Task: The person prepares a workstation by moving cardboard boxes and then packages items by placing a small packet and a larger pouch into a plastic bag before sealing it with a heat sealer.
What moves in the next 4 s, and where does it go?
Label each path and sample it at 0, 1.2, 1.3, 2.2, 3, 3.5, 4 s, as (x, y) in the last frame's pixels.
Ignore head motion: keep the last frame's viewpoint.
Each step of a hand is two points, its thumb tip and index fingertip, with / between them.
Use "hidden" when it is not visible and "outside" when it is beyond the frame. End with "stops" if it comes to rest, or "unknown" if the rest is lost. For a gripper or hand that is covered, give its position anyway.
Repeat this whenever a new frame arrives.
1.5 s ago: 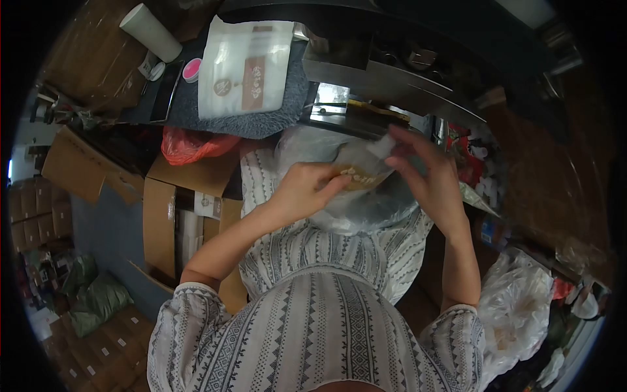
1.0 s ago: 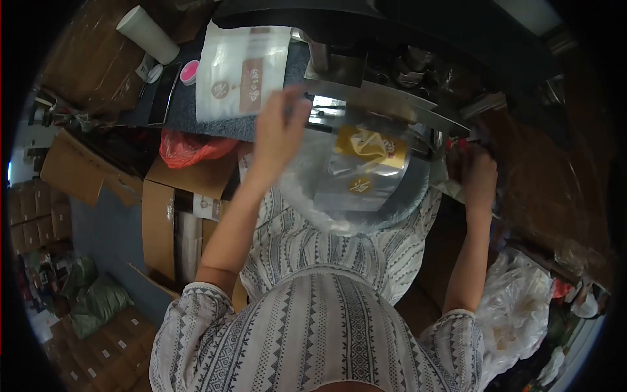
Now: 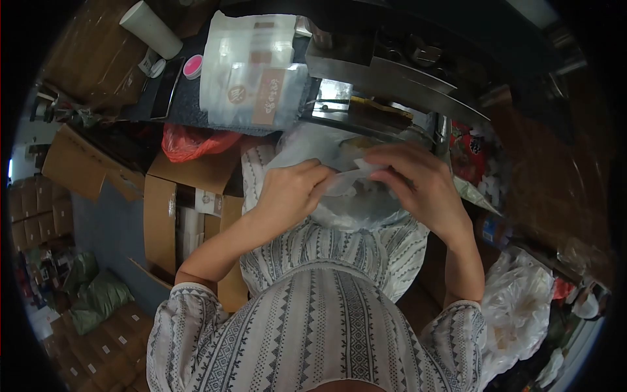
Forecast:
clear pouch with yellow label: (323, 162) (372, 159) (372, 159) hidden hidden hidden hidden
clear pouch with yellow label: (263, 96) (263, 96) (263, 98) (281, 141) (362, 161) (362, 161) hidden
clear pouch with yellow label: hidden hidden hidden hidden (260, 94) (270, 144) (311, 155)
small white plastic spout: hidden hidden hidden hidden hidden (360, 142) (371, 162)
left hand: (328, 178)/(329, 173) (344, 122)/(345, 131) (275, 84)/(277, 81) (275, 153)/(278, 143) (336, 113)/(329, 107) (276, 156)/(282, 145) (308, 172)/(309, 164)
right hand: (381, 173)/(377, 154) (480, 153)/(490, 147) (479, 153)/(488, 144) (421, 161)/(417, 141) (456, 134)/(458, 127) (367, 152)/(368, 130) (378, 171)/(377, 148)

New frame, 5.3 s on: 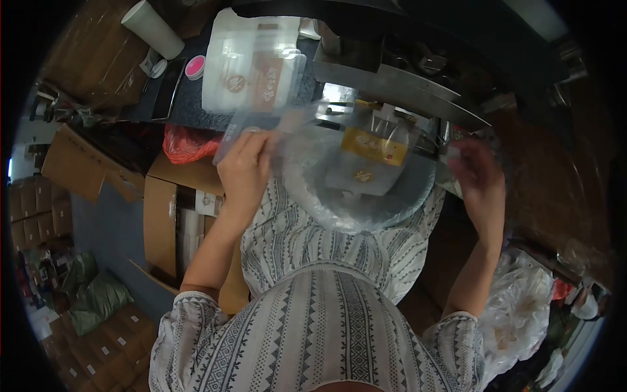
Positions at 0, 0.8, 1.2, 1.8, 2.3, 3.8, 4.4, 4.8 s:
clear pouch with yellow label: (269, 132) (371, 168) (369, 162) hidden hidden hidden hidden hidden
clear pouch with yellow label: hidden hidden (264, 131) (370, 170) (374, 163) hidden hidden hidden
clear pouch with yellow label: hidden hidden hidden hidden (256, 79) (373, 169) (366, 167) hidden
clear pouch with yellow label: hidden hidden hidden hidden hidden hidden (274, 142) (367, 174)
left hand: (267, 143)/(272, 134) (365, 133)/(360, 134) (264, 147)/(263, 135) (366, 146)/(365, 145) (254, 71)/(242, 49) (358, 125)/(358, 129) (270, 151)/(272, 138) (363, 152)/(364, 154)
right hand: (453, 158)/(455, 150) (473, 162)/(476, 152) (430, 160)/(421, 140) (424, 156)/(426, 133) (473, 156)/(480, 143) (457, 148)/(459, 137) (374, 152)/(370, 132) (424, 156)/(424, 136)

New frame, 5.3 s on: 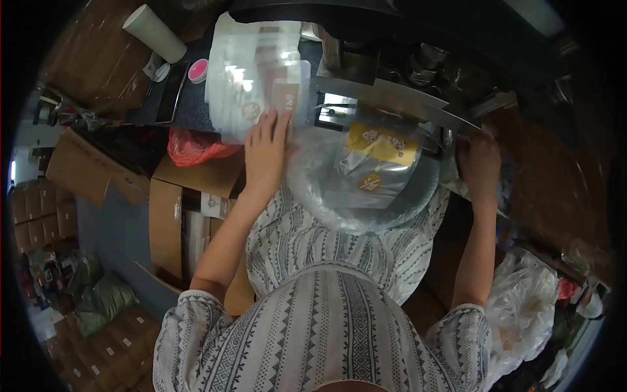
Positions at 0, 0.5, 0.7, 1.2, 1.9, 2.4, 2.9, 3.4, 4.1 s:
clear pouch with yellow label: (266, 110) (311, 155) (356, 175) (377, 164) hidden hidden hidden hidden hidden
clear pouch with yellow label: hidden hidden hidden (264, 99) (315, 156) (360, 175) (379, 173) (377, 172) hidden
clear pouch with yellow label: hidden hidden hidden hidden hidden hidden hidden (272, 133) (319, 158)
small white plastic spout: hidden hidden hidden hidden (371, 169) (401, 175) hidden hidden hidden
small white plastic spout: hidden hidden hidden hidden hidden hidden hidden (437, 151) (380, 160)
left hand: (288, 135)/(283, 113) (301, 166)/(304, 156) (342, 185)/(342, 176) (317, 112)/(312, 108) (324, 183)/(326, 176) (358, 188)/(354, 181) (377, 134)/(376, 142) (265, 151)/(270, 137) (308, 173)/(312, 164)
right hand: (465, 142)/(468, 131) (393, 158)/(390, 139) (395, 163)/(392, 142) (468, 148)/(466, 134) (382, 173)/(378, 154) (410, 179)/(404, 161) (468, 152)/(474, 137) (442, 160)/(438, 143) (392, 167)/(387, 149)

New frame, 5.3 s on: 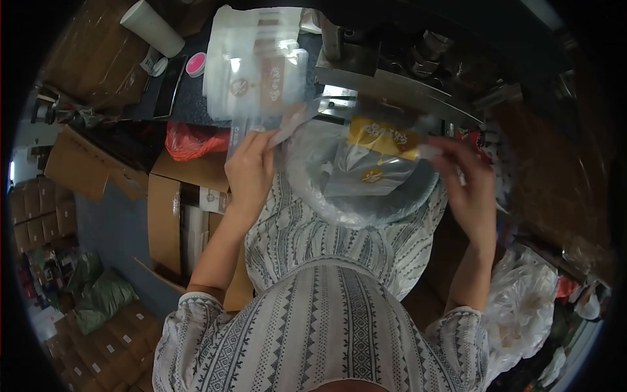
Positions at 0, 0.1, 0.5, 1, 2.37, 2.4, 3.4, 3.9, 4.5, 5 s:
clear pouch with yellow label: (272, 127) (285, 141) (362, 175) (378, 156) hidden hidden hidden hidden hidden hidden
clear pouch with yellow label: hidden hidden hidden (261, 90) (378, 156) (378, 156) hidden hidden hidden hidden
clear pouch with yellow label: hidden hidden hidden hidden (263, 105) (265, 112) (378, 161) (378, 158) hidden hidden
clear pouch with yellow label: hidden hidden hidden hidden hidden hidden hidden (269, 115) (371, 176) (376, 160)
small white plastic spout: (428, 152) (391, 144) (394, 132) hidden hidden hidden hidden hidden hidden hidden
small white plastic spout: hidden hidden hidden hidden hidden hidden hidden (447, 147) (392, 116) (391, 114)
left hand: (269, 144)/(272, 132) (274, 151)/(280, 137) (350, 169)/(352, 164) (282, 102)/(278, 86) (269, 132)/(266, 122) (263, 135)/(263, 127) (371, 125)/(371, 144) (269, 141)/(267, 128) (364, 156)/(363, 158) (297, 121)/(289, 93)
right hand: (441, 158)/(438, 141) (403, 154)/(399, 135) (409, 146)/(408, 127) (474, 162)/(473, 149) (466, 151)/(465, 142) (463, 151)/(460, 141) (459, 140)/(465, 128) (446, 155)/(450, 139) (412, 146)/(417, 123) (473, 150)/(476, 138)

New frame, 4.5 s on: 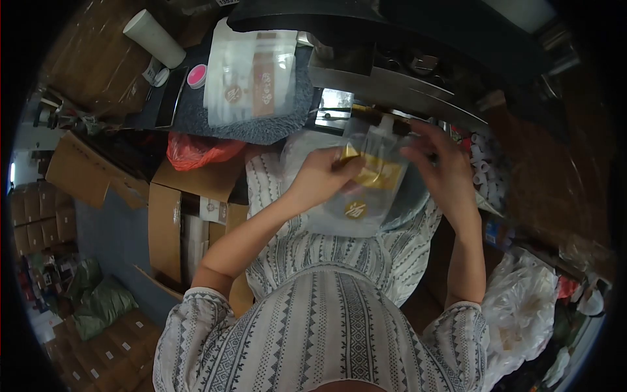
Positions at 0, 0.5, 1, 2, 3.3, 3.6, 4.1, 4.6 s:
clear pouch with yellow label: (364, 184) (369, 169) (369, 169) hidden hidden hidden hidden hidden
clear pouch with yellow label: hidden (268, 99) (303, 153) (373, 165) hidden hidden hidden hidden
clear pouch with yellow label: hidden hidden hidden (260, 108) (371, 161) (371, 161) hidden hidden
clear pouch with yellow label: hidden hidden hidden hidden (253, 75) (257, 95) (286, 147) (359, 187)
small white plastic spout: hidden hidden hidden hidden hidden hidden (400, 157) (381, 134)
left hand: (359, 165)/(359, 167) (295, 132)/(287, 105) (302, 165)/(306, 157) (283, 124)/(270, 104) (261, 61)/(249, 49) (272, 88)/(250, 68) (282, 159)/(286, 151) (348, 176)/(346, 173)
right hand: (405, 154)/(409, 132) (467, 156)/(469, 144) (403, 173)/(411, 153) (467, 166)/(466, 150) (477, 175)/(484, 169) (460, 153)/(464, 142) (413, 168)/(412, 145) (409, 161)/(404, 134)

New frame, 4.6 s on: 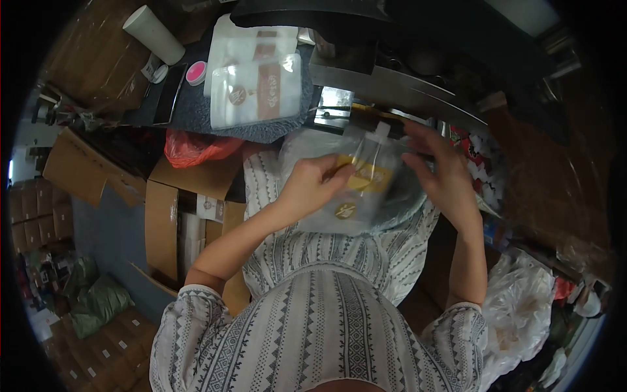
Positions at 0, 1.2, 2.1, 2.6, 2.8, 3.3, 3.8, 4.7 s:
clear pouch with yellow label: (258, 92) (354, 173) (372, 166) hidden hidden hidden hidden hidden
clear pouch with yellow label: hidden hidden (273, 134) (323, 163) (366, 179) (369, 167) (369, 167) hidden
clear pouch with yellow label: hidden hidden hidden hidden hidden (267, 107) (297, 153) (373, 165)
small white plastic spout: hidden hidden (449, 144) (374, 168) (384, 124) (383, 121) (382, 118) hidden
left hand: (347, 174)/(345, 172) (340, 177)/(341, 171) (268, 151)/(271, 141) (321, 187)/(322, 178) (358, 159)/(355, 163) (293, 132)/(285, 111) (303, 179)/(308, 171) (276, 137)/(271, 121)
right hand: (408, 161)/(404, 134) (388, 163)/(383, 137) (453, 154)/(458, 144) (383, 175)/(375, 155) (422, 161)/(422, 139) (467, 164)/(465, 150) (370, 165)/(359, 147) (468, 161)/(472, 149)

